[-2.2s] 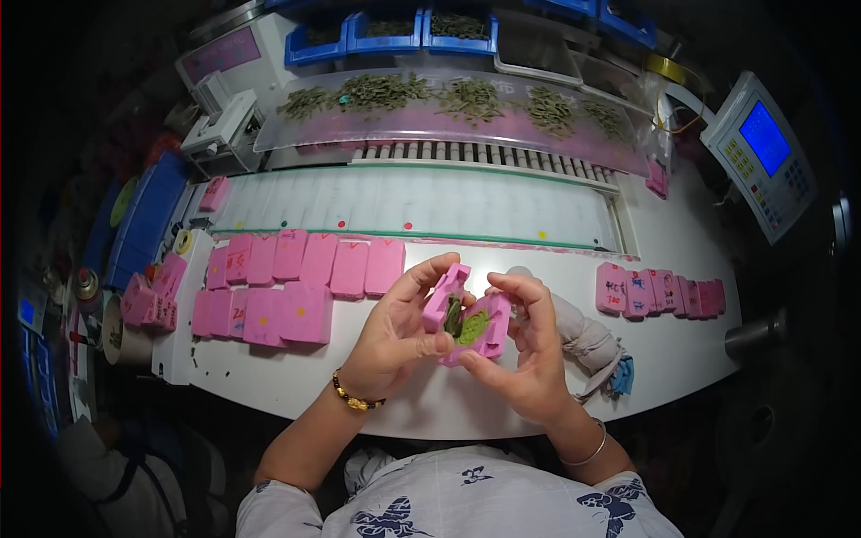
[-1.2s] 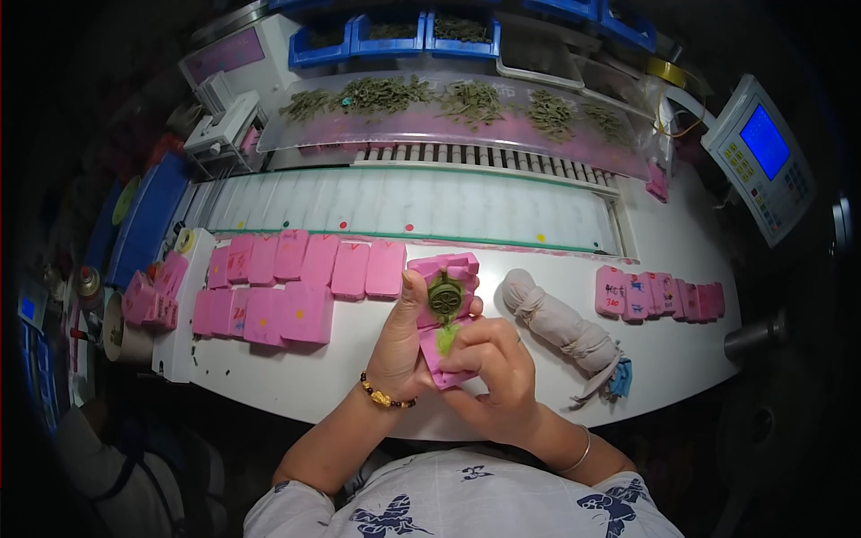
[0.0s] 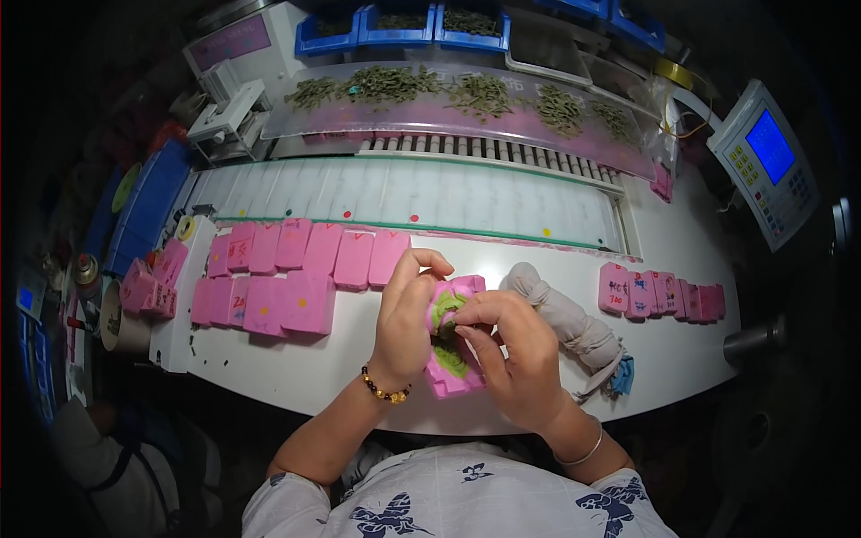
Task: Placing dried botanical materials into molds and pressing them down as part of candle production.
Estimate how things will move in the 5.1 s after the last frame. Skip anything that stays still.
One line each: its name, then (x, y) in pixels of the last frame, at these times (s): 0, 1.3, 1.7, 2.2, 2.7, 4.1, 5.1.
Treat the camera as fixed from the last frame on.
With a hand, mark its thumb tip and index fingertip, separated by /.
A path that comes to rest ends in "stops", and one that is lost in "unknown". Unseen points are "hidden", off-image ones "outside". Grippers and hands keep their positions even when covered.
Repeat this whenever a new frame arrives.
pink two-part mold with green cavity: (455, 336) (436, 320) (426, 314) (426, 306) (442, 298) (449, 374) (187, 244)
dark green round molded piece: (449, 325) hidden hidden hidden hidden (474, 313) (157, 213)
left hand: (423, 281)/(444, 278) (404, 269)/(419, 264) (397, 264)/(409, 263) (399, 263)/(409, 259) (415, 249)/(428, 250) (462, 310)/(459, 301) (169, 203)/(167, 199)
right hand: (465, 332)/(468, 318) (446, 333)/(452, 331) (436, 338)/(439, 332) (441, 342)/(444, 332) (450, 336)/(455, 330) (504, 314)/(497, 306) (482, 335)/(486, 337)

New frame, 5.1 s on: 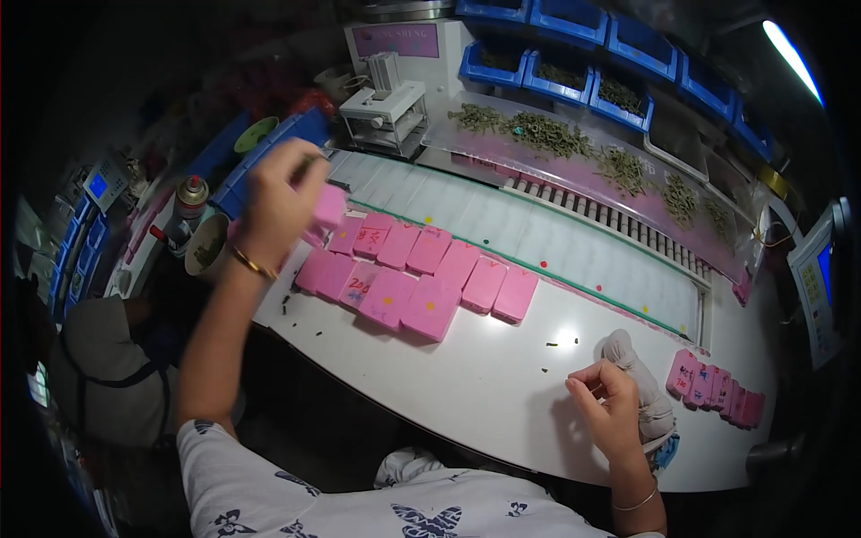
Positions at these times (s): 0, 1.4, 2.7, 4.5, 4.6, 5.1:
pink two-part mold with green cavity: (327, 211) (595, 353) (579, 353) (613, 374) (613, 379) (619, 359)
left hand: (321, 166)/(319, 161) (572, 282)/(607, 326) (538, 286)/(581, 324) (583, 340)/(596, 342) (597, 363)/(591, 344) (593, 373)/(577, 324)
right hand: (572, 382)/(574, 385) (575, 415)/(575, 390) (620, 402)/(618, 362) (615, 356)/(604, 349) (609, 369)/(605, 362) (590, 378)/(615, 353)

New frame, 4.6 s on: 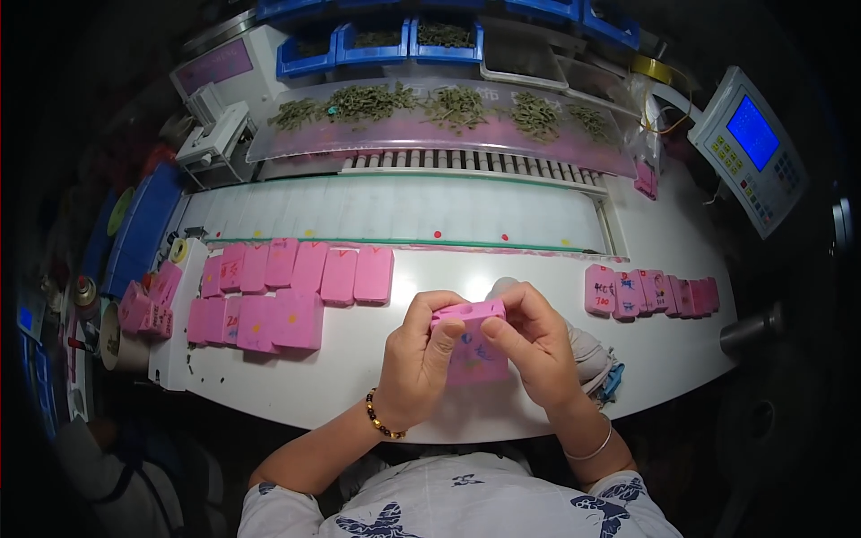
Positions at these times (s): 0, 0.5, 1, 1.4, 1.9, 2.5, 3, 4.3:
pink two-part mold with green cavity: (471, 342) (472, 317) (369, 219) (287, 188) (231, 201) stops
large pink mold with yellow dot: (299, 319) (299, 319) (299, 319) (299, 319) (296, 320) (323, 329) (323, 322) (323, 322)
left hand: (461, 324)/(459, 302) (468, 334)/(428, 289) (377, 245)/(354, 226) (301, 205)/(278, 195) (296, 360)/(296, 289) (324, 360)/(319, 292) (222, 344)/(221, 288) (244, 353)/(244, 296)
right hand: (487, 323)/(484, 316) (476, 337)/(493, 303) (492, 312)/(486, 286) (441, 335)/(440, 301) (445, 359)/(440, 331) (430, 383)/(426, 358) (428, 385)/(422, 361) (428, 391)/(421, 369)

